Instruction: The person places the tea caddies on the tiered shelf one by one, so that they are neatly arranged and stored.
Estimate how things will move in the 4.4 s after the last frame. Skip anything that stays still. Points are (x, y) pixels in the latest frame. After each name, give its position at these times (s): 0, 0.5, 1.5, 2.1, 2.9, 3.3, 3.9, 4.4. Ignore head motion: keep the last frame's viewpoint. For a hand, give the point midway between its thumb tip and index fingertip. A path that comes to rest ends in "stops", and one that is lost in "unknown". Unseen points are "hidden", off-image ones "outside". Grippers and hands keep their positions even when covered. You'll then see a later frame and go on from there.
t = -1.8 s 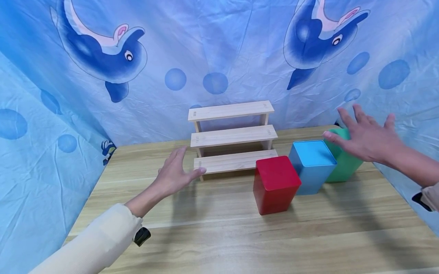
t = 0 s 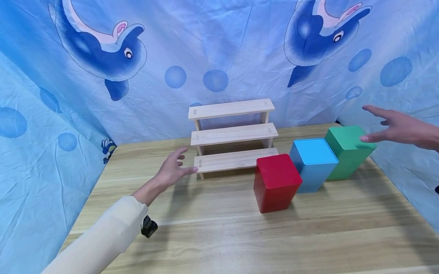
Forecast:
left hand: (187, 158) (185, 158) (187, 164) (190, 165) (194, 165) stops
right hand: (363, 121) (364, 126) (358, 128) (354, 132) (350, 136) (349, 140) stops

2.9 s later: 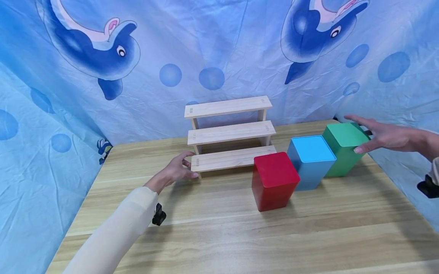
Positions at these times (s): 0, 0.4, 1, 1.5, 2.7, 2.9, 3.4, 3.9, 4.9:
green tea caddy: (344, 149) (344, 149) (344, 150) (344, 150) (352, 134) (352, 130) (350, 120) (342, 110) (314, 100)
right hand: (348, 132) (347, 136) (348, 136) (349, 135) (361, 116) (361, 112) (362, 101) (355, 91) (327, 79)

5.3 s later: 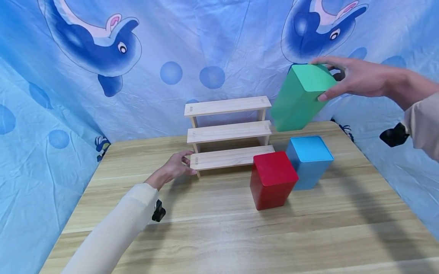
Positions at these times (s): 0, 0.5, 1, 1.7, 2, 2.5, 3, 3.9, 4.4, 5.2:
green tea caddy: (302, 97) (286, 97) (271, 101) (248, 109) (237, 114) (223, 123) (213, 132) (207, 143) (206, 142) (204, 145)
right hand: (314, 77) (297, 77) (279, 83) (252, 89) (239, 94) (219, 108) (209, 117) (201, 129) (199, 130) (197, 131)

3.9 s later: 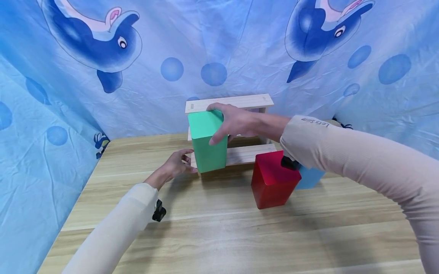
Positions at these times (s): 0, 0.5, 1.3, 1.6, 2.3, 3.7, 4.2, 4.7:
right hand: (203, 127) (201, 128) (199, 129) (199, 129) (204, 122) (242, 116) (257, 109) (272, 110)

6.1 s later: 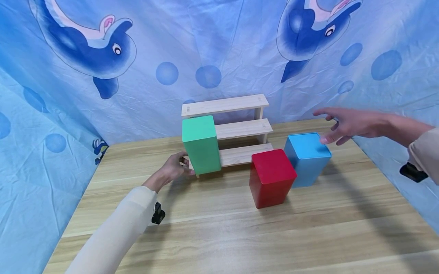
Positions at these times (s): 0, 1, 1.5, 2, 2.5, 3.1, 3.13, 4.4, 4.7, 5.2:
blue tea caddy: (307, 159) (307, 159) (304, 159) (303, 158) (307, 156) (315, 144) (316, 143) (313, 110) (305, 107) (284, 105)
right hand: (314, 127) (310, 147) (310, 148) (310, 147) (315, 143) (326, 129) (327, 128) (333, 89) (326, 84) (305, 83)

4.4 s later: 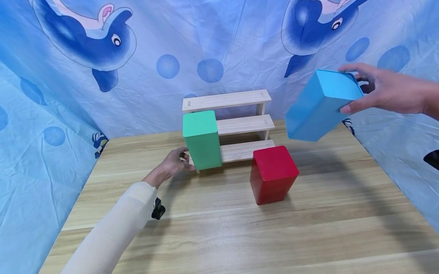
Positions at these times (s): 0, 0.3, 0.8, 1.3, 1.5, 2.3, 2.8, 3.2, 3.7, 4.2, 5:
blue tea caddy: (322, 105) (315, 101) (295, 97) (280, 97) (273, 100) (255, 117) (247, 127) (244, 132) (242, 135) (237, 136) (237, 136)
right hand: (339, 85) (332, 80) (310, 78) (294, 77) (286, 79) (261, 98) (250, 109) (246, 116) (241, 121) (235, 121) (236, 119)

